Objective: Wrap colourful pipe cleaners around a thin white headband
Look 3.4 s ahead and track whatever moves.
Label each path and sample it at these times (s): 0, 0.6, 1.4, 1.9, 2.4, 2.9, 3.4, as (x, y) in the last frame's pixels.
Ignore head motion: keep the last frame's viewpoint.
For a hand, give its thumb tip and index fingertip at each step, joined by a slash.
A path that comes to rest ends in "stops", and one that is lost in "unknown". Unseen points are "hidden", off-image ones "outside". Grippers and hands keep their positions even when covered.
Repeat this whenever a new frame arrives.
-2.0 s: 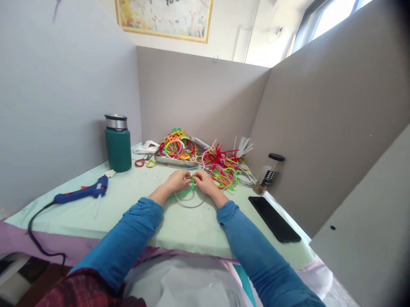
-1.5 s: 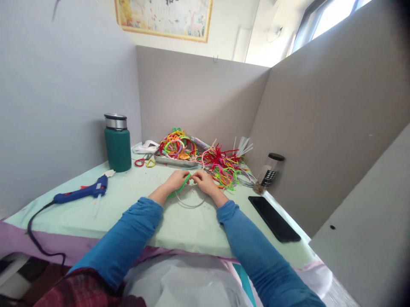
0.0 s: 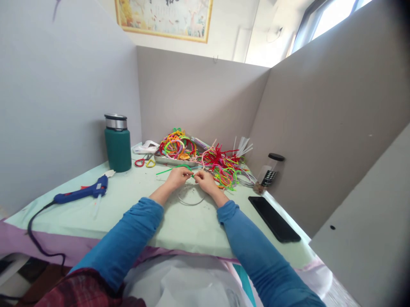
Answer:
green pipe cleaner: (175, 168) (168, 176) (178, 195) (179, 196) (181, 195) (179, 189) (172, 172)

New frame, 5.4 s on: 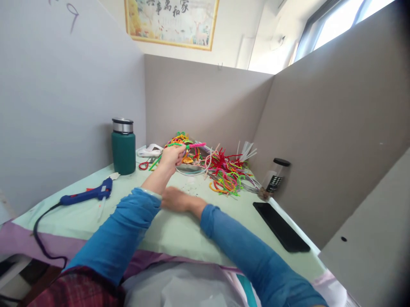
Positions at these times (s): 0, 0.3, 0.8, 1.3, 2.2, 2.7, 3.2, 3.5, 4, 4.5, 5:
thin white headband: (193, 159) (193, 171) (190, 194) (190, 197) (193, 194) stops
green pipe cleaner: (173, 146) (163, 168) (175, 170) (170, 179) (176, 169) (174, 179) (193, 179) (184, 197) stops
left hand: (188, 146)/(180, 153) (190, 158)/(181, 161) (193, 177)/(189, 181) (192, 178)/(189, 184) (192, 182)/(200, 178) (193, 181)/(199, 179) (194, 180)/(197, 179) (193, 181)/(195, 182) (194, 182)/(196, 180) (195, 182)/(196, 179) (190, 186)/(196, 180)
right hand: (163, 203)/(162, 199) (190, 192)/(188, 185) (198, 175)/(196, 181) (193, 182)/(193, 185) (199, 181)/(197, 184) stops

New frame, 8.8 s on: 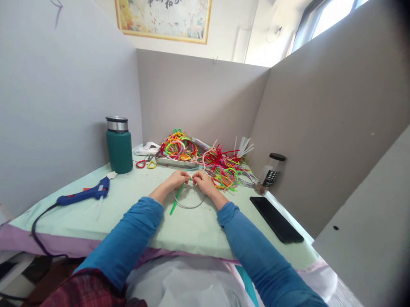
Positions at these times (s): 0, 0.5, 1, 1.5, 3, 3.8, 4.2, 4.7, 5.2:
green pipe cleaner: (177, 197) (178, 200) (178, 199) (176, 198) (179, 194) (180, 196) (180, 196) (179, 189) (183, 185)

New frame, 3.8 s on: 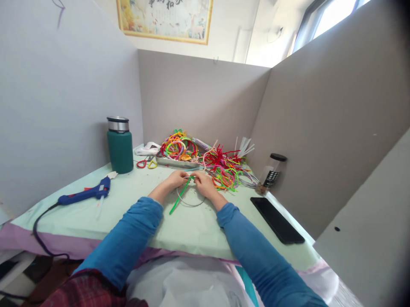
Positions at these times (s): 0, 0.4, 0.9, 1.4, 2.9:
green pipe cleaner: (181, 196) (181, 196) (180, 189) (183, 185) (191, 173)
left hand: (190, 181)/(190, 181) (190, 181)/(189, 181) (194, 176)/(188, 184) (193, 172)/(190, 182) (190, 176)/(194, 173)

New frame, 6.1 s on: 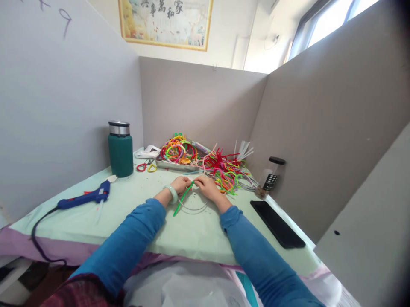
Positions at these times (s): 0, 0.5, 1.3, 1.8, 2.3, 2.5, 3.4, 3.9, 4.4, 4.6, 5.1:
green pipe cleaner: (184, 197) (184, 197) (182, 196) (185, 195) (181, 180) (180, 174) (179, 171) (184, 170) (192, 180) stops
left hand: (194, 183)/(191, 188) (194, 182)/(192, 189) (192, 185)/(191, 184) (193, 181)/(193, 183) (196, 183)/(191, 184) (195, 181)/(190, 188) (192, 179)/(190, 180) (191, 182)/(194, 180) stops

